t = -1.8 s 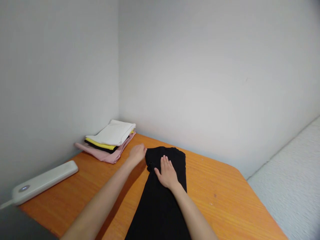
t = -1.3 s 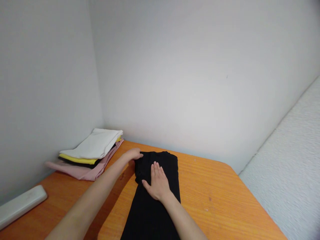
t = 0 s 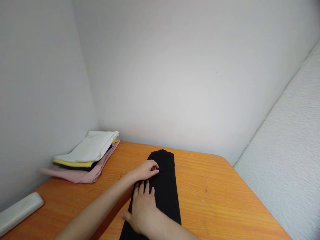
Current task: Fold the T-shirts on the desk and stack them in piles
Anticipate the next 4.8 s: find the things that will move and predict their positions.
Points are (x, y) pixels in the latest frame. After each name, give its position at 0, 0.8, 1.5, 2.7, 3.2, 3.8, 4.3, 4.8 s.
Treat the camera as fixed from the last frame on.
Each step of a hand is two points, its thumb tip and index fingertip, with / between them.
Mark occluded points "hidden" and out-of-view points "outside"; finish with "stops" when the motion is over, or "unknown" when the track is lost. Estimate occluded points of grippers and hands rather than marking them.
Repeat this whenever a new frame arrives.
black T-shirt: (160, 196) (152, 197) (154, 196) (154, 196) outside outside (159, 236) outside
left hand: (158, 171)/(158, 170) (139, 182)/(145, 182) (146, 206)/(150, 183) outside/(141, 234) outside outside (147, 181)/(147, 177) (160, 226)/(160, 200)
right hand: (122, 213)/(136, 184) (155, 154)/(154, 157) (146, 169)/(148, 157) (166, 239)/(162, 204) outside outside (183, 196)/(188, 198) (159, 224)/(167, 199)

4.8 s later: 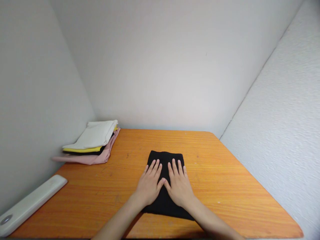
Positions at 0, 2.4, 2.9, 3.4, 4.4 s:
white T-shirt: (94, 134) (94, 134) (91, 134) (121, 164) (133, 207)

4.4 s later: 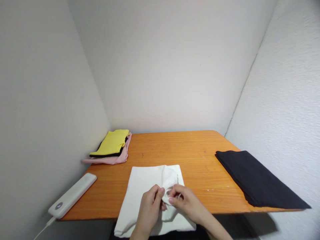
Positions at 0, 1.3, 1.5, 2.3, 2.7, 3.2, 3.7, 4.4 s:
white T-shirt: (154, 197) (182, 182) (187, 180) (174, 175) stops

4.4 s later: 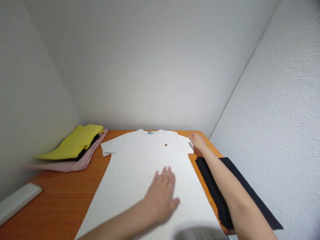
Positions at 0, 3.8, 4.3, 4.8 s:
white T-shirt: (147, 179) (119, 182) (128, 176) (128, 174)
left hand: (174, 198)/(172, 174) (74, 205)/(72, 220) (105, 153)/(103, 156) (109, 146)/(104, 145)
right hand: (189, 137)/(190, 135) (117, 153)/(128, 142) (118, 151)/(128, 142) (119, 151)/(127, 141)

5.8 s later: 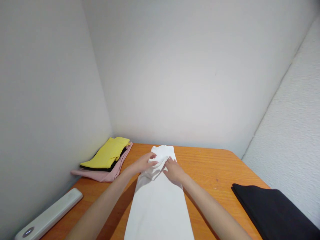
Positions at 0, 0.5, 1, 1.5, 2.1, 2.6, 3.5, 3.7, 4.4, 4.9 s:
white T-shirt: (160, 195) (162, 196) (161, 194) (158, 191) (160, 191) (162, 205) (162, 205) (161, 208) outside (169, 210)
left hand: (155, 163)/(156, 158) (144, 175)/(148, 172) (143, 177)/(146, 179) (141, 178)/(146, 179) (141, 178)/(149, 173) (142, 182)/(149, 175) outside outside outside (156, 169)/(155, 166)
right hand: (165, 170)/(163, 161) (162, 158)/(164, 158) (163, 155)/(162, 153) (152, 149)/(154, 150) (151, 161)/(153, 153) (154, 167)/(156, 156) outside outside outside (186, 174)/(189, 177)

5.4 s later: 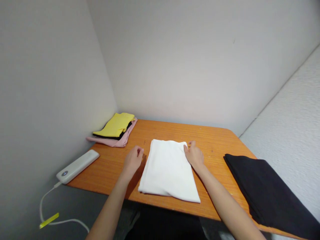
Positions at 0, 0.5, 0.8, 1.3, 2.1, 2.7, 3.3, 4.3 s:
white T-shirt: (169, 169) (167, 171) (168, 170) (168, 170) (168, 171) (171, 172) (172, 176) (238, 190)
left hand: (146, 154)/(145, 154) (147, 186)/(143, 189) (144, 187)/(144, 191) (148, 165)/(143, 171) (153, 141)/(150, 143) (167, 169)/(166, 155) (168, 175)/(164, 162) (221, 153)/(206, 148)
right hand: (186, 145)/(190, 144) (169, 162)/(174, 152) (169, 167)/(177, 155) (168, 167)/(177, 154) (167, 163)/(178, 151) (170, 156)/(176, 145) (180, 160)/(182, 151) (299, 211)/(310, 216)

